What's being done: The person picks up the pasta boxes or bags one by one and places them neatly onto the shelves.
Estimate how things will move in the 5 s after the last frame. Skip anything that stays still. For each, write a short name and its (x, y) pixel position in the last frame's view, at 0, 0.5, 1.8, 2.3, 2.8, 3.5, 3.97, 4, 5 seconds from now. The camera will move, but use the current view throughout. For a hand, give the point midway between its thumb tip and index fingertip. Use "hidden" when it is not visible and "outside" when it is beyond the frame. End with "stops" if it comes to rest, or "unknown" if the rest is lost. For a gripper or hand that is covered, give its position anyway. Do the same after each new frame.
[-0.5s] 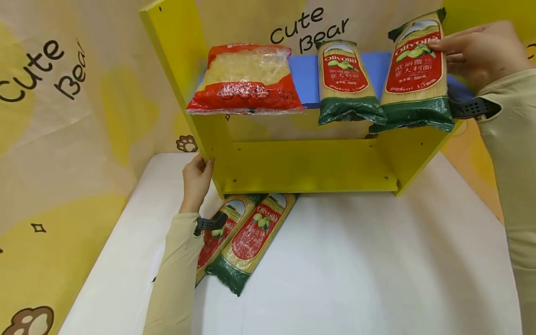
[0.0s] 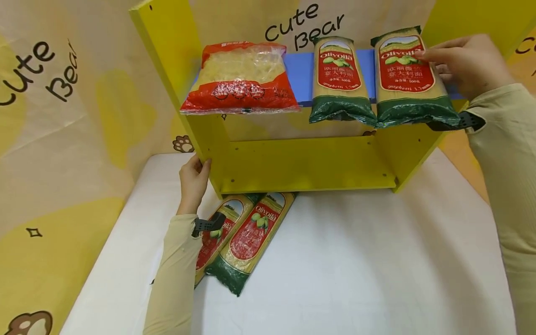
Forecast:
right hand: (418, 54) (429, 85) (437, 118) (372, 178) (342, 197) (309, 221) (298, 228) (298, 228) (285, 227)

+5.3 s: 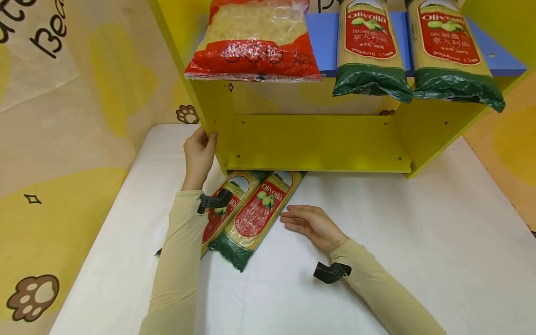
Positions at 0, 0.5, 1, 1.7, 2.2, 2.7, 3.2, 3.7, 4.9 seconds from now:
green and red Olivoila spaghetti bag: (256, 214) (256, 214) (256, 214) (255, 214) (261, 223) (269, 239) (272, 251) (281, 249) (284, 191)
right hand: (288, 210) (281, 207) (275, 204) (274, 200) (277, 207) (283, 219) (280, 226) (280, 217) (289, 170)

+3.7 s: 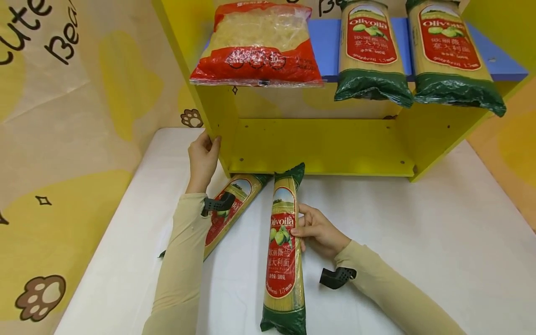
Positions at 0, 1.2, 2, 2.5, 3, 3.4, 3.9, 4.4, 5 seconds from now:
green and red Olivoila spaghetti bag: (283, 251) (287, 194) (288, 175) (292, 161) stops
right hand: (283, 220) (292, 173) (295, 155) (300, 146) (302, 144) (304, 149) (309, 162) (307, 175) (286, 200)

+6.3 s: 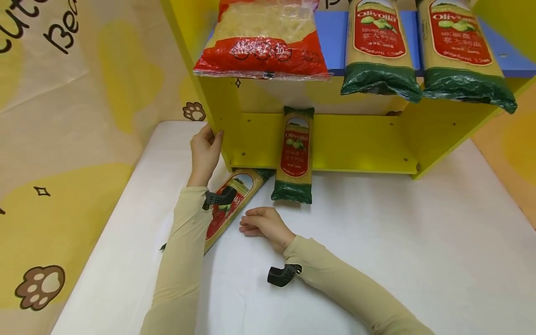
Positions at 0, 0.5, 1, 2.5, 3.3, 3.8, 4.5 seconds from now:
green and red Olivoila spaghetti bag: (219, 212) (219, 212) (221, 212) (232, 245) (277, 245) (327, 208) hidden
right hand: (241, 217) (233, 209) (230, 207) (238, 223) (275, 216) (329, 180) unknown

